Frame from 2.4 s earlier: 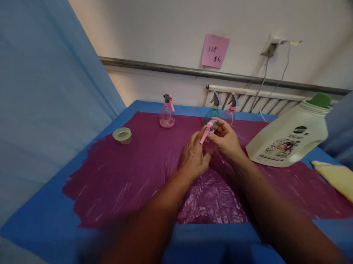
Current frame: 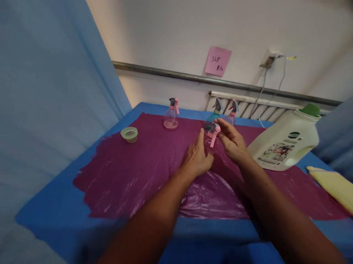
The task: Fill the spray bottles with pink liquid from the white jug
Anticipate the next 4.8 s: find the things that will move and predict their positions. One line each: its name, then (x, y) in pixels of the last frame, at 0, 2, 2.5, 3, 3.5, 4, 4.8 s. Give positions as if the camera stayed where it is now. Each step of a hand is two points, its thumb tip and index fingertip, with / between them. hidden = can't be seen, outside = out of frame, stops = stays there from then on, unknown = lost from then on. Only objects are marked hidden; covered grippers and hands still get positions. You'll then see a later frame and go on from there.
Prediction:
clear pink spray bottle with trigger: (210, 142) (197, 120) stops
clear pink bottle body: (171, 120) (171, 120) (172, 122) (204, 136) (207, 146) stops
pink and grey spray head with tube: (174, 102) (174, 102) (174, 104) (206, 112) (216, 127) stops
left hand: (211, 152)/(203, 128) (202, 150)/(196, 131) (202, 148)/(196, 132) (202, 139)/(189, 122) (212, 155)/(204, 139) (212, 157)/(204, 138) (212, 154)/(205, 133)
right hand: (216, 133)/(216, 119) (195, 107)/(201, 116) (178, 106)/(179, 111) (211, 113)/(215, 118) (221, 133)/(222, 131) (214, 138)/(220, 125) (211, 136)/(219, 120)

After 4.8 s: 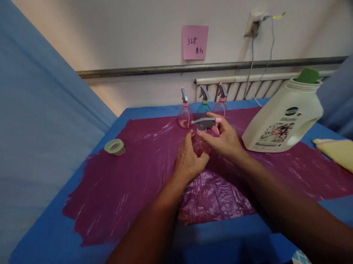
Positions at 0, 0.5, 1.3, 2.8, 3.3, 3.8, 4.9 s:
clear pink bottle body: (200, 144) (200, 144) (201, 145) (204, 140) (206, 142) (202, 146) (187, 135)
pink and grey spray head with tube: (206, 123) (207, 124) (232, 113) (118, 192) stops
white jug with green spout: (283, 118) (283, 118) (283, 118) (283, 118) (283, 118) (283, 118) (274, 118)
left hand: (205, 152)/(194, 131) (205, 151)/(194, 130) (204, 152)/(197, 132) (200, 153)/(198, 136) (205, 154)/(199, 135) (207, 153)/(196, 132) (194, 140)/(176, 124)
right hand: (199, 134)/(205, 114) (200, 134)/(205, 110) (216, 116)/(220, 109) (118, 191)/(124, 191) (106, 202)/(109, 191) (209, 132)/(199, 120) (296, 117)/(293, 121)

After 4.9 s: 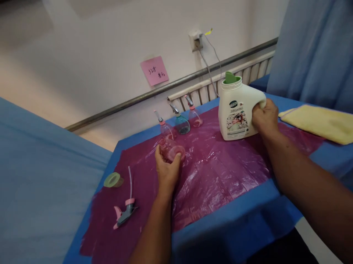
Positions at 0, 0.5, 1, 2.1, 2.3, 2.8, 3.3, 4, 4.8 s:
clear pink bottle body: (173, 150) (175, 151) (174, 152) (162, 157) (160, 158) (155, 166) (151, 151) (152, 160) (159, 150)
white jug with green spout: (239, 110) (227, 113) (215, 117) (211, 123) (213, 123) (212, 123) (208, 127) (210, 132) (211, 131)
left hand: (178, 153)/(159, 144) (184, 155)/(164, 143) (183, 156)/(163, 144) (166, 155)/(154, 151) (163, 157)/(151, 153) (161, 167)/(144, 157) (158, 162)/(144, 141) (157, 172)/(148, 147) (159, 163)/(156, 139)

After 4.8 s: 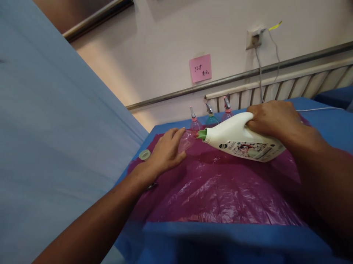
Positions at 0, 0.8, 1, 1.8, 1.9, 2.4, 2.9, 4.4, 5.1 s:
clear pink bottle body: (186, 141) (187, 141) (187, 142) (187, 143) (187, 143) (188, 141) (188, 140) (190, 139) (192, 136)
left hand: (183, 151)/(186, 130) (177, 151)/(187, 131) (178, 153)/(187, 133) (176, 151)/(190, 134) (176, 151)/(190, 134) (175, 149)/(191, 133) (176, 148)/(191, 132) (178, 140)/(194, 128) (183, 136)/(199, 126)
right hand: (249, 120)/(251, 121) (245, 122)/(247, 122) (244, 123)/(247, 123) (243, 124)/(245, 123) stops

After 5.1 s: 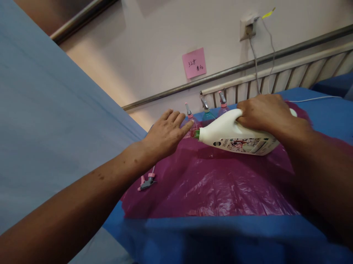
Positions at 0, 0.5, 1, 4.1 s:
clear pink bottle body: (187, 133) (191, 130) (185, 129) (194, 142)
white jug with green spout: (238, 133) (239, 133) (242, 131) (255, 112)
right hand: (235, 119)/(240, 116) (236, 118)/(241, 117) (242, 114)/(246, 114) unknown

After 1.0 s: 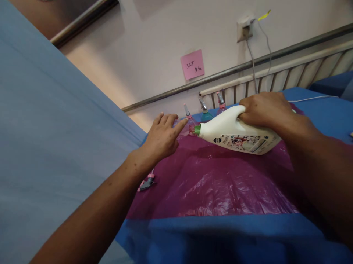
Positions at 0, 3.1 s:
clear pink bottle body: (184, 130) (193, 143)
white jug with green spout: (239, 131) (252, 113)

